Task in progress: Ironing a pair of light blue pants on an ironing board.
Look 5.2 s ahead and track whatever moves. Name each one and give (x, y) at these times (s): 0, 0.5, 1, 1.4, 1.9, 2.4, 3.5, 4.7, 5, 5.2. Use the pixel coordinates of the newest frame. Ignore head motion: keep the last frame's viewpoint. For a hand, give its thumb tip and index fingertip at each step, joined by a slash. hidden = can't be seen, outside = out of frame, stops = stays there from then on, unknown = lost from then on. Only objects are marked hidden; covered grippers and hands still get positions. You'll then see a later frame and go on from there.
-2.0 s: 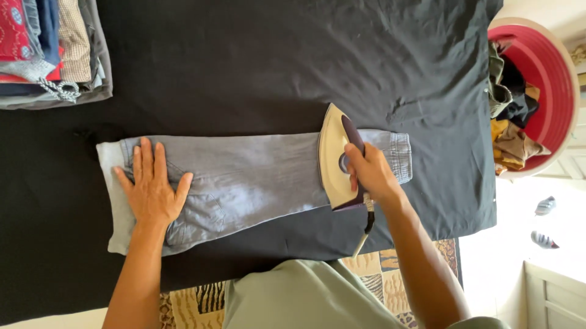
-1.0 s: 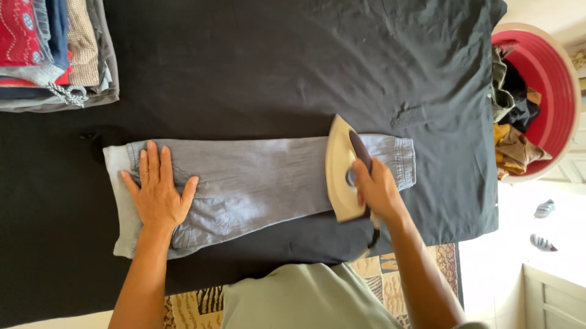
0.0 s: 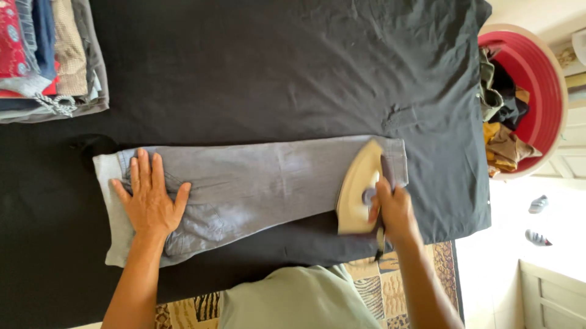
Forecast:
cream and purple iron: (363, 191) (340, 180) (332, 167) (326, 198) (310, 203) (293, 212) (255, 203) (194, 178) (161, 164) (156, 166)
left hand: (187, 184)/(152, 155) (180, 185)/(145, 156) (178, 183)/(141, 152) (177, 182)/(141, 151) (176, 182)/(140, 151) (175, 181)/(140, 149) (171, 180)/(137, 148) (134, 179)/(113, 173) (135, 184)/(117, 181) (134, 184)/(116, 181)
right hand: (379, 177)/(376, 187) (345, 173)/(350, 186) (339, 159)/(344, 177) (330, 186)/(338, 200) (313, 193)/(321, 206) (296, 202)/(304, 216) (255, 198)/(267, 211) (189, 189)/(218, 179) (146, 168)/(174, 155) (145, 171)/(170, 156)

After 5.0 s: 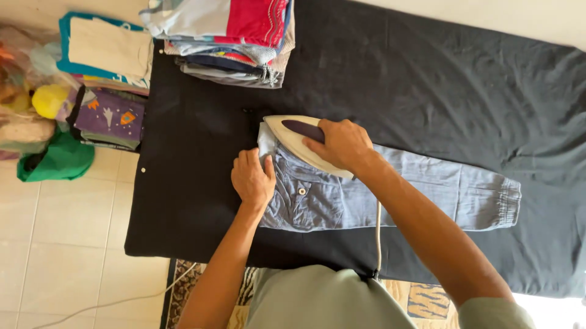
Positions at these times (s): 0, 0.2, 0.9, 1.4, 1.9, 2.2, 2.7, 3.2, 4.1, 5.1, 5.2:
cream and purple iron: (312, 144) (307, 145) (301, 152) (304, 145) (350, 135) (341, 186) (334, 177) (327, 218) (378, 217) (362, 218) (362, 217)
light blue pants: (371, 189) (371, 189) (372, 190) (373, 194) (370, 197) (375, 183) (376, 188) (376, 185) (377, 184) (383, 180) (385, 180)
left hand: (270, 157)/(258, 151) (270, 157)/(257, 150) (265, 190)/(245, 190) (266, 198)/(248, 195) (264, 199)/(246, 196) (264, 208)/(243, 207) (262, 208)/(242, 208) (254, 211)/(246, 211) (254, 210)/(245, 206) (299, 204)/(290, 199) (299, 203)/(292, 201)
right hand: (304, 144)/(321, 139) (301, 147)/(317, 140) (296, 154)/(313, 145) (302, 145)/(315, 134) (343, 139)/(362, 135) (339, 189)/(358, 184) (331, 181)/(343, 173) (320, 225)/(340, 215) (372, 222)/(387, 221) (359, 225)/(378, 224) (358, 229)/(376, 227)

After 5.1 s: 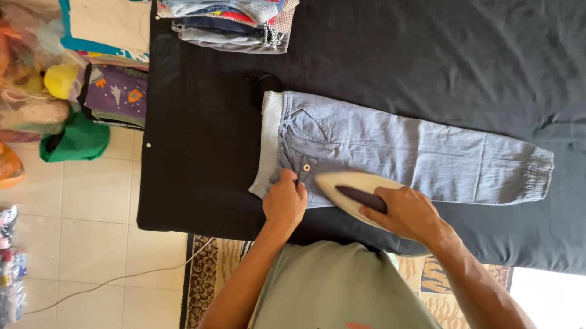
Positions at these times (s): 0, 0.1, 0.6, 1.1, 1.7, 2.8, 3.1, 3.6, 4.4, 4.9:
cream and purple iron: (366, 197) (366, 196) (364, 199) (341, 208) (280, 180) (391, 174) (382, 197) (383, 168) (383, 198) (375, 213)
left hand: (302, 183)/(293, 178) (302, 183)/(295, 181) (288, 185)/(270, 172) (268, 186)/(256, 182) (252, 190)/(255, 190) (334, 166)/(332, 137) (334, 166)/(332, 135) stops
right hand: (362, 204)/(383, 203) (361, 208)/(381, 206) (362, 213)/(377, 206) (337, 222)/(352, 214) (284, 173)/(287, 185) (396, 168)/(397, 186) (387, 192)/(390, 199) (382, 170)/(396, 178) (390, 198)/(390, 207) (384, 208)/(384, 214)

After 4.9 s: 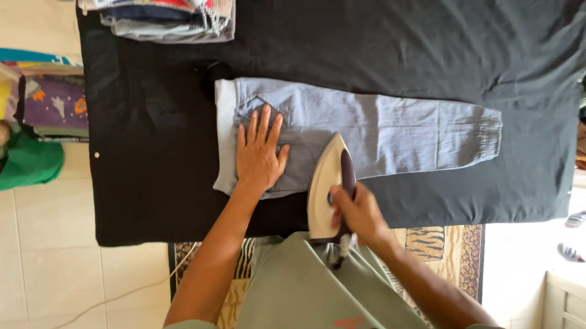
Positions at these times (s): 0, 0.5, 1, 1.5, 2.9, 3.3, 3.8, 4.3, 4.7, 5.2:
cream and purple iron: (331, 192) (390, 135) (451, 132) (517, 159) (532, 140) (486, 156) (336, 132) (359, 146) (320, 170) (362, 149)
light blue pants: (353, 135) (353, 135) (353, 135) (353, 135) hidden (291, 138) (291, 138) (293, 145) (294, 140) (284, 139)
left hand: (287, 148)/(278, 117) (298, 130)/(276, 98) (291, 119)/(255, 94) (289, 122)/(263, 98) unknown
right hand: (339, 185)/(341, 192) (391, 123)/(398, 136) (462, 115)/(465, 123) (542, 150)/(530, 158) (548, 127)/(541, 134) (502, 155)/(493, 164) (335, 120)/(341, 136) (375, 154)/(374, 143) (337, 185)/(328, 172) (380, 165)/(373, 156)

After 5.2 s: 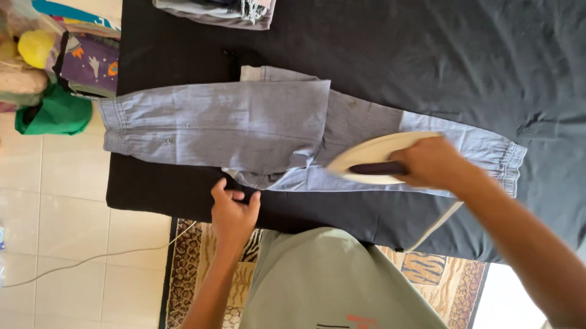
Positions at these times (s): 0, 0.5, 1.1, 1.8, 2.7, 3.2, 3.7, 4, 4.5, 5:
cream and purple iron: (386, 160) (407, 175) (310, 194) (369, 190) (451, 189) (393, 186) (369, 181) (361, 169) (348, 179) (369, 149)
light blue pants: (316, 135) (320, 138) (327, 136) (324, 143) (312, 143) (325, 139) (324, 148) (328, 148) (327, 139) (323, 150)
left hand: (255, 193)/(229, 183) (255, 179)/(232, 178) (247, 179)/(231, 168) (246, 178)/(231, 171) (241, 176)/(224, 169) (289, 138)/(266, 120) (334, 104)/(325, 87) (333, 105)/(327, 91) (329, 105)/(322, 98) (309, 155)/(298, 153)
right hand: (400, 178)/(395, 169) (421, 186)/(415, 175) (324, 205)/(319, 198) (384, 209)/(382, 200) (464, 202)/(466, 195) (403, 181)/(406, 197) (369, 176)/(368, 198) (360, 167)/(359, 188) (348, 172)/(347, 194) (363, 153)/(374, 157)

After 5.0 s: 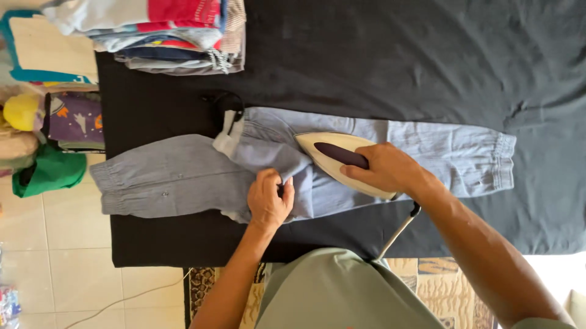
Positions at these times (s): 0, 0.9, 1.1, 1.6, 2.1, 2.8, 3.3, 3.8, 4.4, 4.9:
cream and purple iron: (348, 163) (296, 127) (309, 138) (421, 134) (447, 124) (482, 158) (405, 171) (471, 175) (453, 176) (476, 217)
light blue pants: (304, 170) (304, 172) (302, 172) (301, 168) (302, 166) (302, 165) (303, 168) (299, 167) (294, 167) (292, 167)
left hand: (291, 178)/(280, 179) (289, 177)/(277, 175) (284, 176)/(273, 175) (284, 173)/(272, 172) (284, 171)/(272, 172) (280, 171)/(267, 171) (275, 171)/(259, 169) (272, 172)/(256, 171) (268, 170)/(250, 172) (264, 171)/(247, 172)
right hand: (342, 169)/(355, 168) (296, 135)/(316, 131) (311, 143)/(326, 144) (419, 136)/(425, 142) (442, 123)/(448, 134) (487, 140)/(481, 157) (408, 168)/(416, 163) (480, 176)/(483, 180) (471, 153)/(464, 167) (479, 211)/(482, 226)

